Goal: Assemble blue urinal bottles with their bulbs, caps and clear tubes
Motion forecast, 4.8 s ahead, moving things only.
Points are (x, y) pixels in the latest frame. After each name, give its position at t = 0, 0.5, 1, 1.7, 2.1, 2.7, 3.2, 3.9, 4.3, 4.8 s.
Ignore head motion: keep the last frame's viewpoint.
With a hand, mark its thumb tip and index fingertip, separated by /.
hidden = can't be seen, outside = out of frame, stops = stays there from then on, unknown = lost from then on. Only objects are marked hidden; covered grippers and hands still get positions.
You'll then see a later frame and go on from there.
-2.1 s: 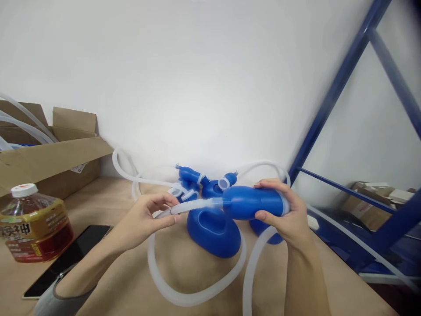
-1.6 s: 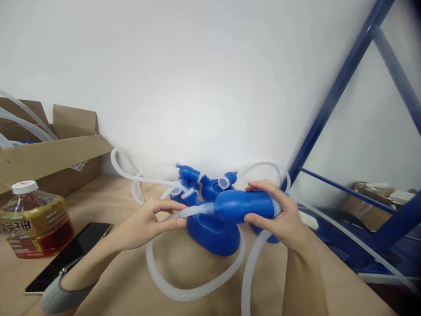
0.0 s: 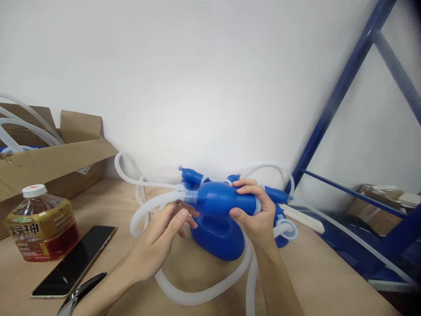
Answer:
left hand: (186, 205)/(195, 217) (185, 201)/(192, 199) (191, 207)/(191, 225) (195, 210)/(193, 230) (196, 210)/(194, 227) (198, 210)/(187, 242) (196, 211)/(188, 235) (192, 208)/(181, 231) stops
right hand: (226, 208)/(235, 194) (224, 211)/(233, 195) (224, 214)/(232, 197) (221, 215)/(230, 199) (219, 215)/(229, 199) (218, 216)/(227, 202) (220, 213)/(230, 199) (217, 213)/(227, 201) stops

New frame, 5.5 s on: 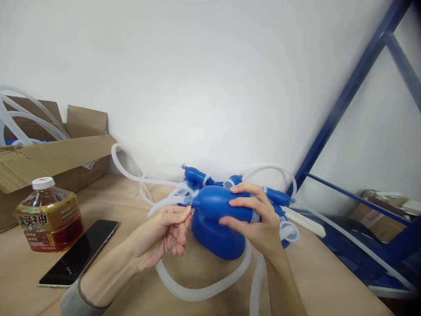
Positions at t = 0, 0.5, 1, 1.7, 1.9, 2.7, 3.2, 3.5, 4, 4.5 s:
blue urinal bulb: (222, 204) (222, 205) (201, 186) (222, 173) (211, 176) (236, 160) (193, 145) (145, 139) (133, 171) (135, 166)
blue urinal bottle: (219, 237) (219, 237) (218, 230) (223, 224) (216, 215) (207, 197) (180, 183) (143, 180) (119, 200) (136, 194)
clear corrugated tube: (158, 205) (132, 171) (142, 174) (162, 157) (148, 156) (172, 187) (118, 157) (73, 156) (76, 176) (93, 182)
metal wire hose clamp: (189, 201) (189, 205) (188, 199) (187, 192) (187, 191) (228, 152) (169, 131) (121, 129) (123, 160) (121, 162)
left hand: (197, 208)/(185, 226) (191, 216)/(187, 194) (189, 194)/(186, 203) (212, 189)/(207, 184) (204, 193)/(199, 191) (217, 235)/(234, 196) (195, 209)/(203, 171) (160, 187)/(159, 161) (132, 203)/(141, 186) (146, 195)/(139, 177)
right hand: (220, 215)/(229, 205) (219, 214)/(229, 197) (221, 223)/(222, 209) (223, 204)/(228, 205) (220, 199)/(227, 201) (222, 186)/(232, 178) (197, 201)/(200, 175) (234, 187)/(235, 175) (241, 200)/(240, 193) (181, 218)/(177, 190)

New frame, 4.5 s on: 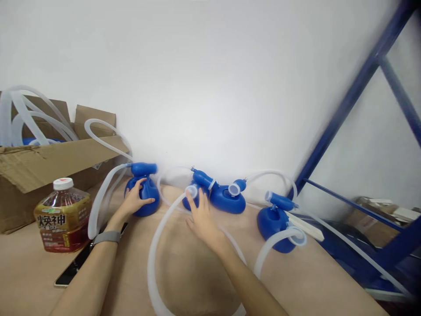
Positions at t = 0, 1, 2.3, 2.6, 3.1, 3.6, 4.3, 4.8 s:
clear corrugated tube: (105, 183) (117, 196) stops
blue urinal bottle: (193, 200) (202, 236) (227, 251) (229, 252) (227, 255) (223, 250) (224, 246) (218, 247)
blue urinal bulb: (203, 180) (207, 201) (234, 220) (235, 221) (234, 222) (235, 221) (225, 211) (231, 216)
clear corrugated tube with bottle cap: (153, 281) (123, 252) (157, 267) (160, 266) (168, 270) (187, 272) stops
translucent bulb cap: hidden hidden hidden hidden hidden (250, 234) (240, 214) (246, 219)
left hand: (153, 198)/(145, 179) (195, 211)/(199, 197) (208, 208)/(211, 211) (221, 228)/(218, 216) (205, 218)/(202, 210) (191, 224)/(193, 213) (214, 225)/(214, 199) (225, 230)/(219, 203)
right hand: (189, 221)/(185, 193) (199, 210)/(211, 187) (231, 239)/(216, 203) (232, 241)/(216, 206) (225, 244)/(215, 209) (241, 253)/(227, 207) (244, 228)/(222, 198) (237, 239)/(221, 210)

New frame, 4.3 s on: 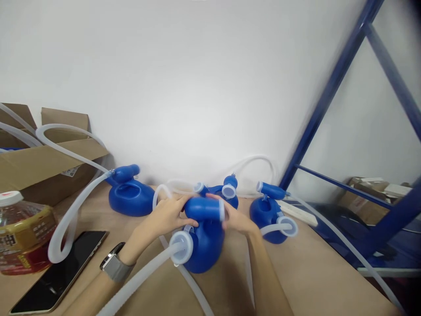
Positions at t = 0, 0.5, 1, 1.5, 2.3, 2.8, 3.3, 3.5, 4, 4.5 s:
blue urinal bottle: (205, 247) (200, 248) (195, 242) (192, 239) stops
blue urinal bulb: (203, 209) (211, 213) (200, 193) (190, 191) (177, 187) (184, 194) (195, 205) (192, 202) (183, 199) (181, 207)
translucent bulb cap: (222, 210) (230, 214) (219, 184) (210, 184) (201, 185) (206, 187) (212, 197) (223, 194) (244, 247) (244, 247)
white plastic ring: hidden hidden hidden hidden hidden hidden hidden (207, 200) (197, 197) (200, 207)
left hand: (198, 224)/(198, 196) (208, 227)/(203, 199) (201, 203)/(194, 194) (192, 203)/(183, 195) (178, 189)/(166, 202) (186, 207)/(178, 193) (194, 214)/(198, 192) (194, 212)/(195, 190) (183, 207)/(185, 187) (180, 218)/(194, 193)
right hand: (224, 225)/(206, 194) (220, 237)/(207, 206) (214, 200)/(215, 193) (209, 204)/(205, 193) (214, 191)/(209, 172) (204, 189)/(206, 171) (209, 190)/(203, 194) (228, 178)/(222, 185) (210, 201)/(208, 197) (198, 202)/(205, 217)

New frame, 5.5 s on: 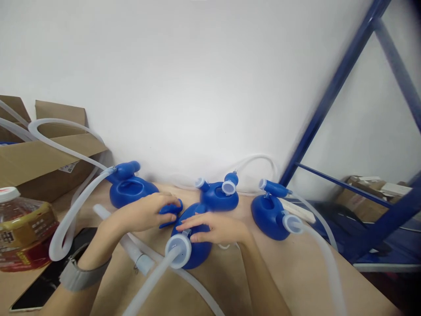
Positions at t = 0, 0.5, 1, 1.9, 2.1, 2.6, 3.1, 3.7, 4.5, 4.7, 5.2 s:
blue urinal bottle: (193, 235) (192, 240) (195, 241) (191, 222) (213, 209) (242, 226) (241, 228) (243, 244) (210, 268) stops
clear corrugated tube with bottle cap: (149, 285) (124, 284) (139, 286) (83, 267) (111, 278) (140, 280) stops
white plastic ring: hidden hidden hidden (182, 204) (218, 182) (208, 210) (205, 220) (187, 205) hidden hidden hidden
left hand: (176, 213)/(181, 210) (187, 241)/(176, 233) (192, 219)/(180, 231) (149, 188)/(134, 199) (171, 198)/(167, 204) (215, 218)/(202, 229) (206, 228)/(199, 236) (194, 206)/(180, 216) (157, 217)/(156, 222) (151, 222)/(153, 226) (157, 214)/(158, 204)
right hand: (188, 243)/(173, 232) (182, 230)/(181, 229) (182, 246)/(180, 221) (186, 215)/(190, 198) (215, 196)/(217, 183) (218, 225)/(224, 205) (215, 233)/(222, 209) (220, 221)/(222, 206) (204, 217)/(199, 209) (233, 227)/(224, 211) (224, 231)/(219, 233)

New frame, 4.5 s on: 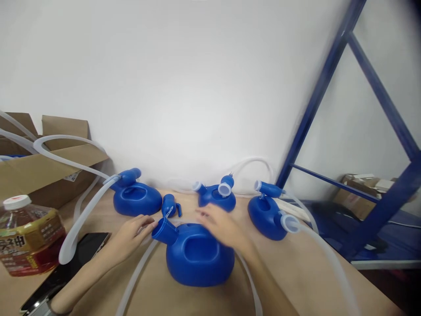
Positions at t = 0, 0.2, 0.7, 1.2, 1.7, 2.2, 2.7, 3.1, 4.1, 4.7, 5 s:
blue urinal bulb: (170, 206) (170, 206) (170, 206) (176, 197) (183, 188) (194, 219) (188, 195) (208, 209) (211, 223) (165, 191) (179, 199)
white plastic ring: hidden hidden hidden hidden (227, 212) (201, 211) (223, 206) (232, 211) (236, 214) (194, 182) (204, 193)
left hand: (156, 219)/(156, 224) (151, 225)/(152, 228) (156, 217)/(157, 208) unknown
right hand: (199, 217)/(196, 210) (229, 227)/(221, 212) (221, 232)/(217, 234) (217, 233)/(216, 227) (225, 207)/(224, 209) (197, 200)/(197, 205) (215, 202)/(211, 193) (229, 196)/(212, 188) (234, 188)/(209, 181) (244, 236)/(244, 224) (239, 232)/(241, 228)

